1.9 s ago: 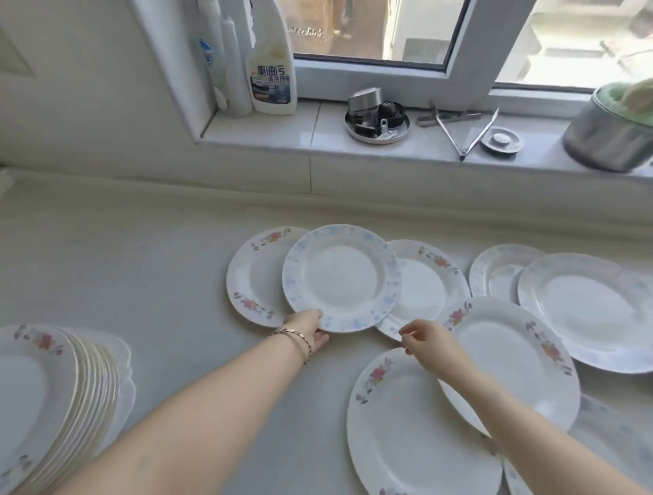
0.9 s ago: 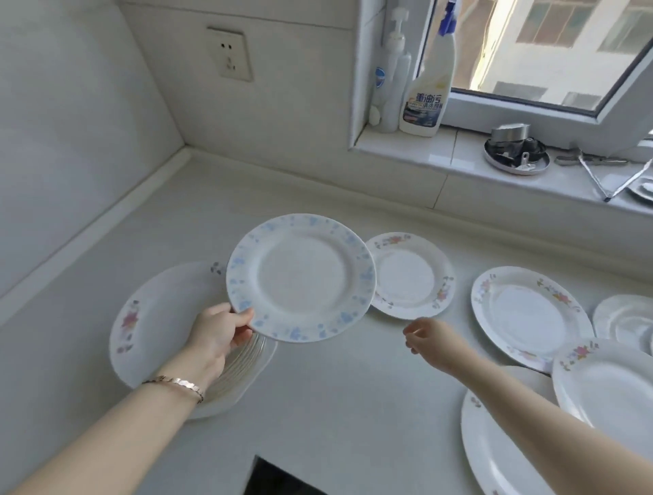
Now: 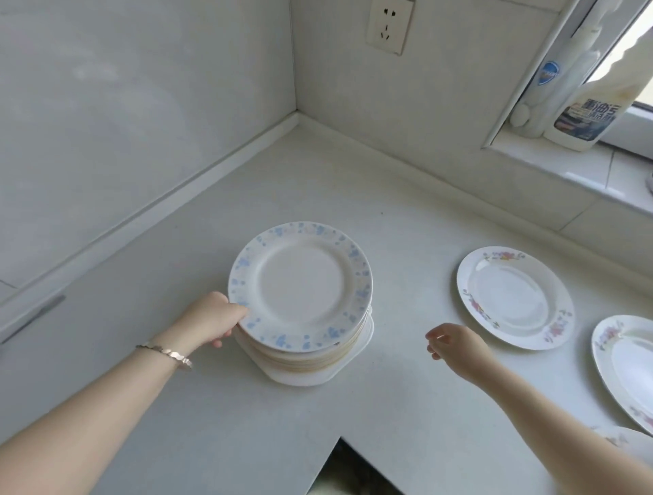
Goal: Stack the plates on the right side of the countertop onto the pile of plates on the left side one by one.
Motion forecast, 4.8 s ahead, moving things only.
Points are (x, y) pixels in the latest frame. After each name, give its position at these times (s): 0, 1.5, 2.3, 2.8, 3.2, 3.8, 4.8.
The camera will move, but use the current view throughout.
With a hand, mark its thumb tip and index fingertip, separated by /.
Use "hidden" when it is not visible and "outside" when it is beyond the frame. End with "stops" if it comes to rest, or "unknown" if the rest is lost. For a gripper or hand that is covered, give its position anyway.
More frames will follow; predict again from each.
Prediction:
white plate with pink flowers: (515, 297) (518, 294) (509, 286) (345, 262) (300, 282) (304, 286) (278, 279)
left hand: (242, 317)/(233, 328) (477, 299)/(477, 301) (495, 306)/(499, 307) (307, 297)/(309, 298) (258, 316)/(255, 316) (254, 303)/(237, 323) (500, 360)/(497, 365)
right hand: (432, 340)/(425, 341) (538, 367)/(524, 364) (589, 395)/(579, 396) (460, 347)/(455, 350) (413, 349)/(408, 352) (408, 354)/(402, 358) (602, 445)/(584, 441)

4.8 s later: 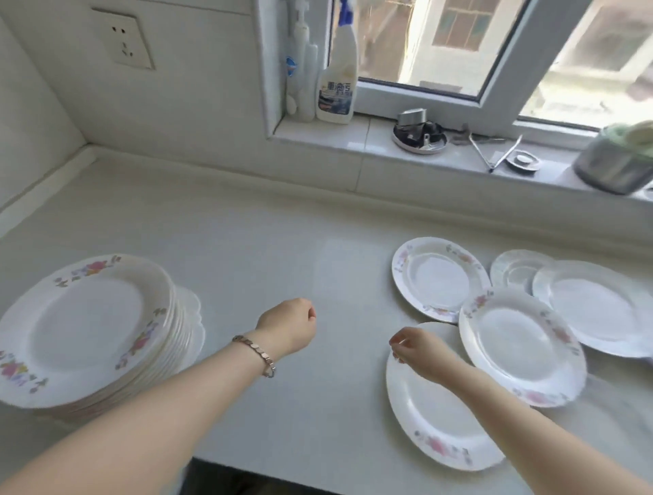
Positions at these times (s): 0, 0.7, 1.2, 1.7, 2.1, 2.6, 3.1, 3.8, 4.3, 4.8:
white plate with pink flowers: (521, 345) (509, 351) (478, 324) (236, 293) (158, 309) (129, 321) (89, 329) stops
white plate with pink flowers: (447, 398) (447, 398) (447, 398) (447, 398) (447, 398) (447, 398) (447, 398) (450, 396) (462, 393) (345, 306)
left hand: (307, 313)/(312, 318) (379, 342)/(385, 352) (330, 325)/(336, 336) (38, 345)/(48, 358) outside outside (73, 336)/(84, 343) (345, 329)/(348, 340) (344, 342)/(351, 352) (221, 341)/(230, 351)
right hand: (395, 345)/(387, 348) (564, 350)/(573, 358) (532, 300)/(534, 295) (275, 271)/(277, 270) (186, 285)/(196, 277) (163, 295)/(181, 279) (243, 320)/(244, 327) (472, 367)/(490, 353) (479, 348)/(486, 343) (386, 276)/(385, 286)

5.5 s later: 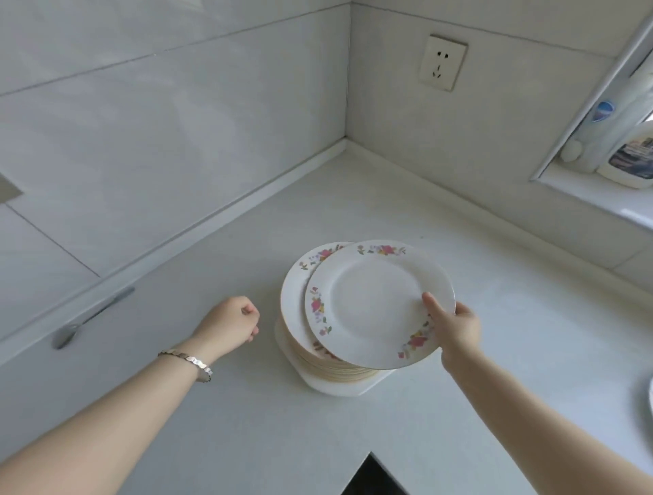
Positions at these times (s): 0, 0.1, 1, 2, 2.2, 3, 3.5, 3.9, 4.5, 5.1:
white plate with pink flowers: (380, 304) (379, 302) (352, 300) (307, 279) (307, 279) (307, 279) (307, 279) (307, 279) hidden hidden
white plate with pink flowers: outside outside outside outside outside (646, 393) (435, 281) (350, 293) (344, 296) (335, 299)
left hand: (252, 313)/(257, 320) (249, 310)/(256, 317) (249, 322)/(256, 330) (646, 467)/(652, 475) outside outside (414, 312)/(413, 313) (317, 318)/(314, 318) (312, 343)/(286, 323) (405, 352)/(387, 323)
right hand: (425, 294)/(428, 301) (425, 292)/(427, 306) (397, 292)/(409, 291) outside outside outside (548, 379)/(547, 386) (461, 350)/(457, 356) (460, 354)/(457, 357) (484, 375)/(477, 378)

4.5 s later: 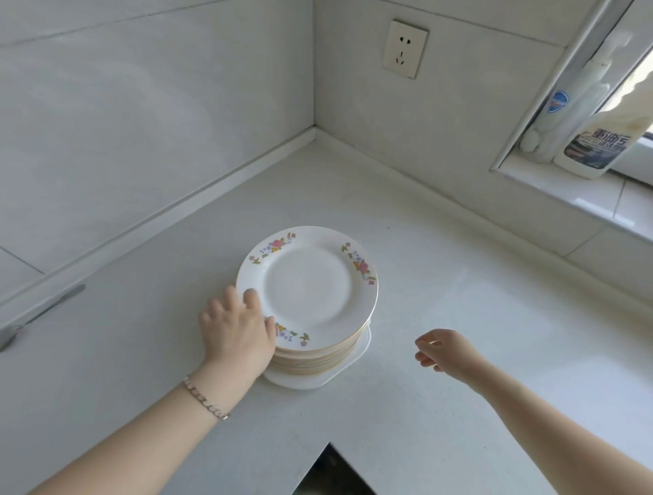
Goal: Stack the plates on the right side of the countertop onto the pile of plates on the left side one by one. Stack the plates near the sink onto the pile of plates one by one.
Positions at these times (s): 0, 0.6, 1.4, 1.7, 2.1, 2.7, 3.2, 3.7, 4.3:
white plate with pink flowers: (307, 288) (298, 292) (272, 284) stops
white plate with blue patterned rim: outside outside outside outside outside outside outside (384, 308) (321, 290)
left hand: (268, 337)/(240, 317) (361, 343)/(346, 315) (482, 385)/(474, 384) (595, 463)/(575, 458) outside outside (501, 382)/(501, 393) (260, 267)/(263, 280) (215, 279)/(225, 287)
right hand: (418, 343)/(415, 347) (441, 363)/(435, 366) (535, 438)/(526, 437) outside outside outside outside (459, 285)/(445, 308) (373, 277)/(374, 281)

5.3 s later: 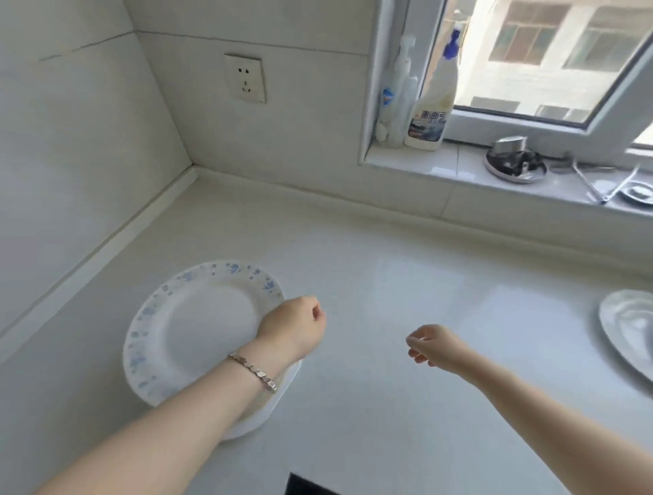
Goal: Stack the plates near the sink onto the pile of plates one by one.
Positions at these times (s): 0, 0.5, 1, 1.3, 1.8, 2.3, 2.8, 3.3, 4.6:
white plate with blue patterned rim: outside outside outside outside outside (496, 305) (228, 291) (218, 322) (188, 333)
left hand: (319, 308)/(318, 319) (614, 370)/(619, 379) outside/(619, 360) outside (638, 328)/outside (423, 311)/(439, 315) (147, 317)/(153, 320) (143, 352)/(148, 353) (311, 298)/(318, 298)
right hand: (409, 340)/(406, 344) outside outside outside outside (561, 364)/(554, 368) (351, 331)/(346, 337) (327, 323)/(325, 330) (389, 348)/(385, 355)

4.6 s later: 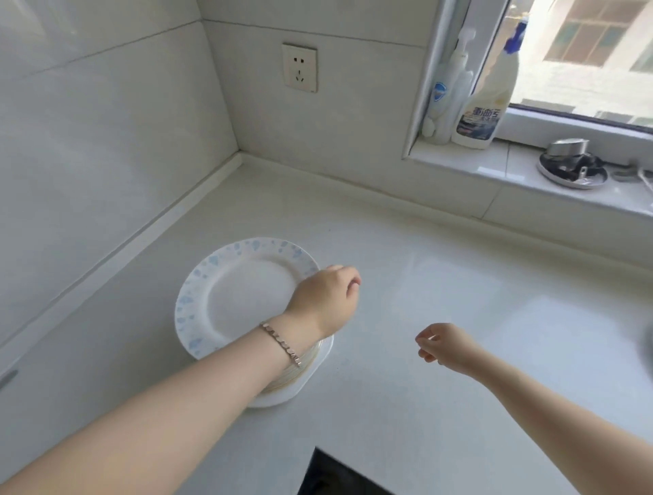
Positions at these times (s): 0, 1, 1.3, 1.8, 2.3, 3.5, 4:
white plate with blue patterned rim: outside outside outside outside (630, 343) (276, 293) (260, 296)
left hand: (351, 281)/(356, 282) outside outside (597, 369)/(603, 374) (459, 345)/(473, 356) (172, 327)/(182, 331) (172, 328)/(183, 328)
right hand: (421, 340)/(416, 346) outside outside outside outside (320, 279)/(326, 288) (309, 281)/(319, 271)

